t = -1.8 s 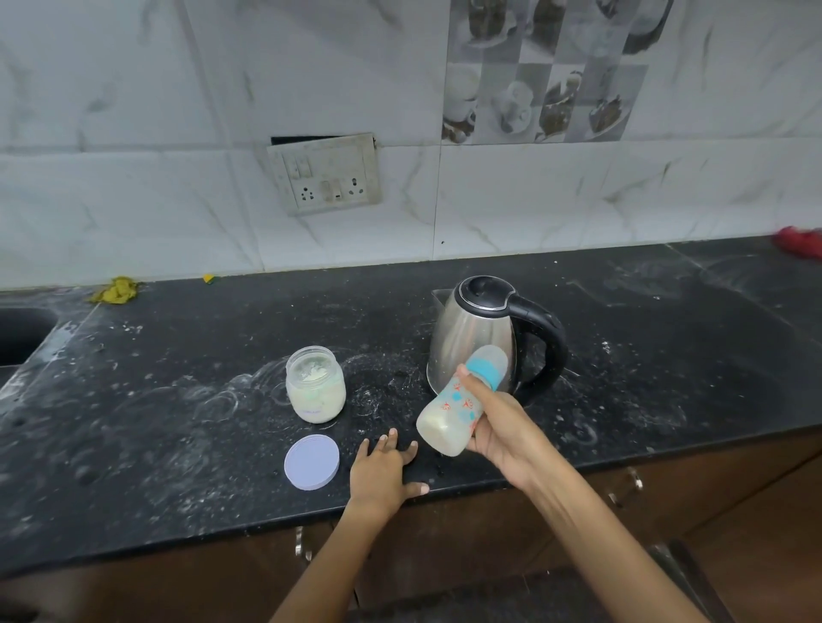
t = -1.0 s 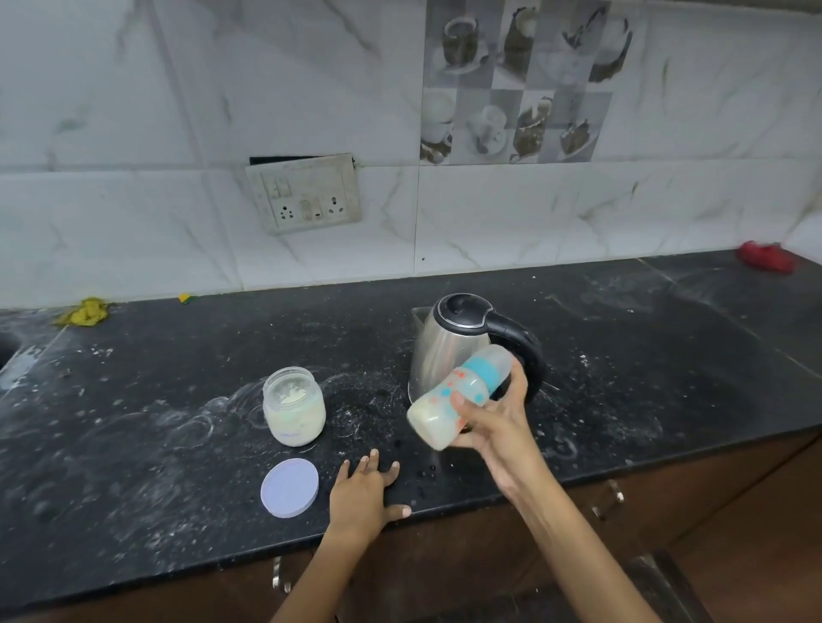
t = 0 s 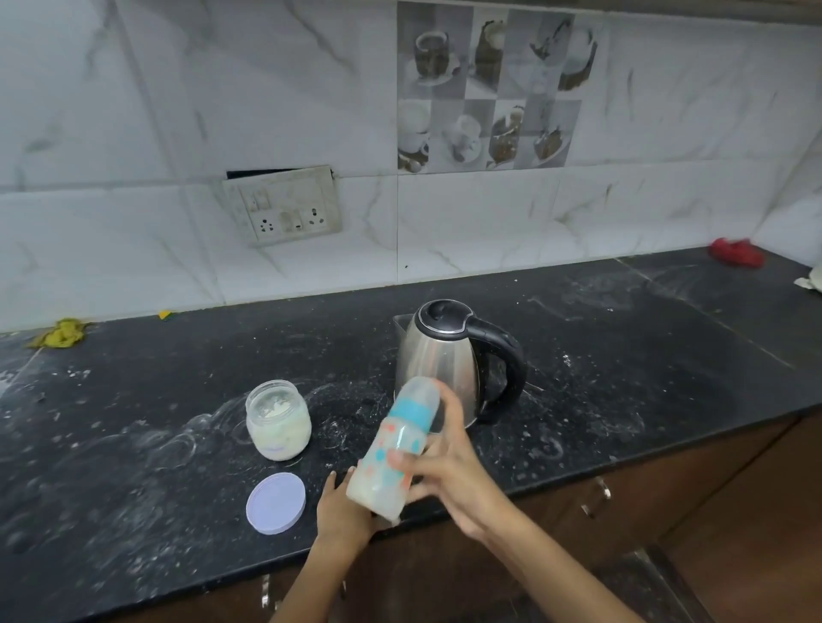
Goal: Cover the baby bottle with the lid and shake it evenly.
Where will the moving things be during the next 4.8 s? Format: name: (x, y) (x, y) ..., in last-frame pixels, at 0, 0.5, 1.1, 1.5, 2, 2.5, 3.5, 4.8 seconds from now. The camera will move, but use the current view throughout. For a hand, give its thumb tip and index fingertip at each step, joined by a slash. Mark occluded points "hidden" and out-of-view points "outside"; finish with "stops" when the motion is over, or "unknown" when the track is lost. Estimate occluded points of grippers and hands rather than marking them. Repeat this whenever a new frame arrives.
baby bottle with blue collar: (396, 448) (443, 408) (424, 443) (442, 421) (410, 463) (444, 422) (459, 413) (409, 457)
left hand: (389, 528)/(372, 473) (398, 502)/(379, 456) (394, 508)/(382, 463) (398, 512)/(386, 465) (395, 513)/(381, 464) (399, 513)/(387, 464) (398, 514)/(387, 464) (391, 505)/(380, 464)
right hand: (386, 464)/(420, 382) (433, 406)/(472, 369) (419, 442)/(449, 395) (436, 414)/(461, 393) (405, 461)/(421, 409) (434, 414)/(463, 392) (454, 407)/(478, 387) (403, 459)/(441, 404)

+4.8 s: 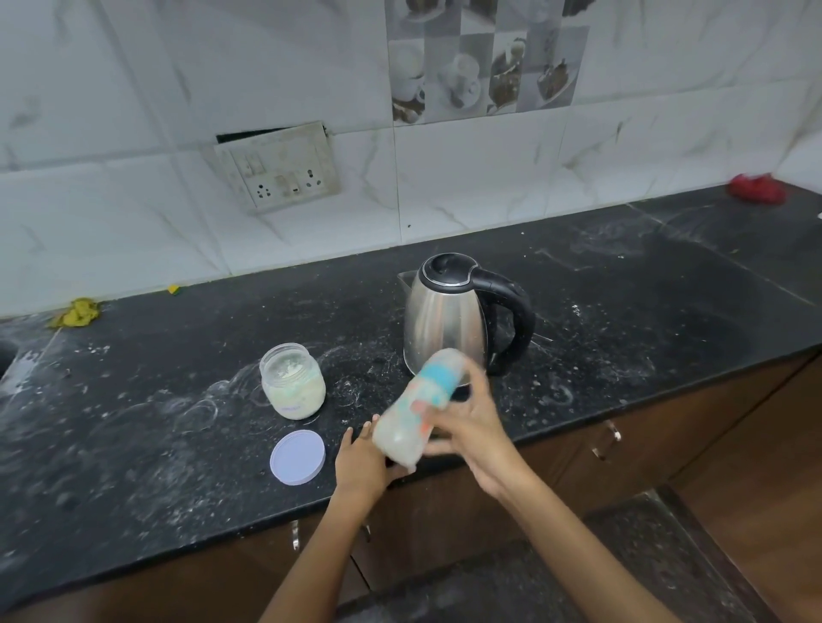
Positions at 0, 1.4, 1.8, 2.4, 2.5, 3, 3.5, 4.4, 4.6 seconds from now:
baby bottle with blue collar: (420, 407) (456, 365) (453, 378) (440, 380) (464, 363) (439, 346) (449, 368) (445, 372) (438, 380)
left hand: (407, 455)/(394, 419) (411, 452)/(390, 415) (415, 455)/(393, 420) (424, 455)/(394, 421) (415, 458)/(394, 417) (412, 460)/(396, 419) (411, 460)/(396, 419) (411, 459)/(392, 418) (416, 453)/(390, 420)
right hand: (414, 409)/(449, 356) (443, 366)/(482, 332) (443, 378)/(481, 342) (434, 382)/(468, 334) (445, 364)/(491, 332) (463, 340)/(422, 337) (435, 352)/(433, 344) (437, 378)/(475, 327) (432, 389)/(468, 331)

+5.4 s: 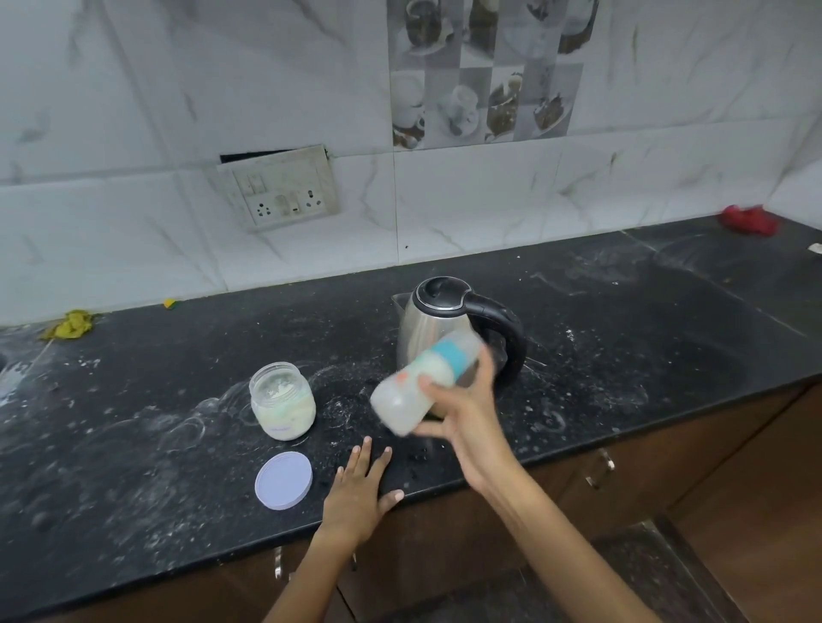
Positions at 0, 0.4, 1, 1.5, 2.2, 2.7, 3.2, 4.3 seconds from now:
baby bottle with blue collar: (425, 382) (400, 435) (453, 383) (411, 430) (438, 427) (440, 399) (402, 455) (422, 412)
right hand: (417, 389)/(457, 337) (395, 447)/(424, 370) (447, 388)/(481, 349) (409, 439)/(437, 368) (423, 448)/(462, 363) (425, 404)/(462, 362) (395, 464)/(419, 394) (405, 436)/(442, 364)

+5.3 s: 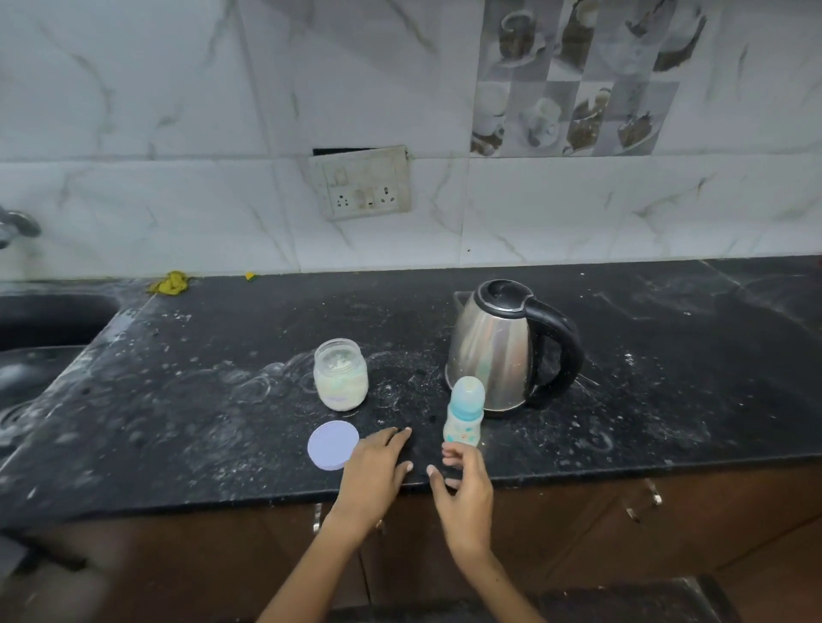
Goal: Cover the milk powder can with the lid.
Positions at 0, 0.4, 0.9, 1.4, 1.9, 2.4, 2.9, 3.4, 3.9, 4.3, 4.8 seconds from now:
round lavender lid: (333, 444) (337, 442) (357, 418) (363, 340) (344, 361) stops
left hand: (411, 458)/(410, 420) (357, 454)/(319, 411) (368, 434)/(341, 390) (359, 377)/(321, 348) (359, 386)/(330, 362) (360, 387)/(328, 368) (360, 388)/(329, 364) (358, 387)/(330, 366) (357, 387)/(328, 367) (360, 389)/(329, 363) (355, 384)/(329, 362)
right hand: (432, 471)/(443, 448) (366, 442)/(365, 424) (370, 385)/(341, 403) (335, 347)/(353, 316) (332, 377)/(329, 341) (306, 357)/(354, 344) (336, 330)/(365, 344) (320, 350)/(339, 333) (316, 346)/(335, 331) (346, 332)/(354, 332) (323, 360)/(337, 324)

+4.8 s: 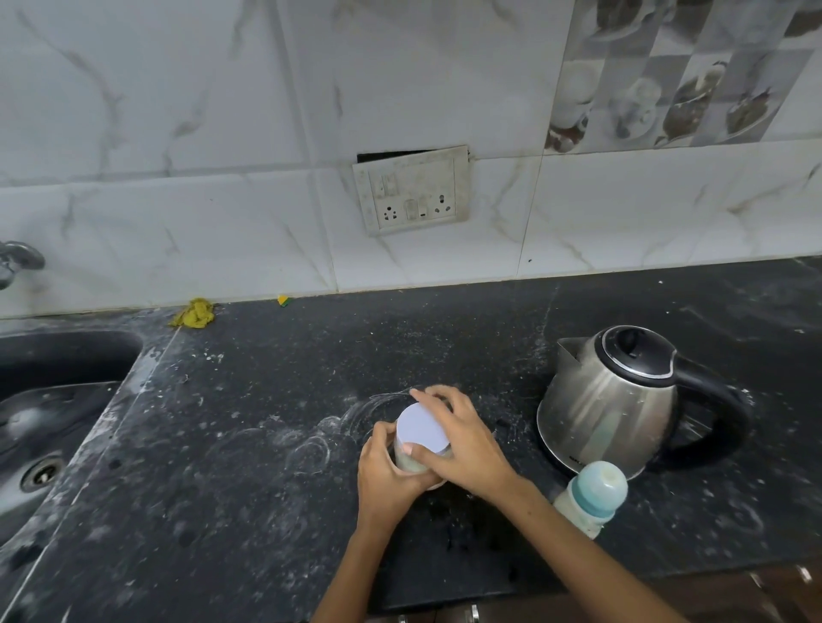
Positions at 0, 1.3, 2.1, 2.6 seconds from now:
baby bottle with blue collar: (590, 501) (590, 501) (558, 482) (502, 437)
left hand: (447, 468)/(408, 436) (450, 472)/(398, 411) (421, 458)/(436, 431) (418, 457)/(434, 434)
right hand: (405, 441)/(413, 386) (434, 412)/(432, 378) (539, 502)/(563, 465) (487, 456)/(510, 421)

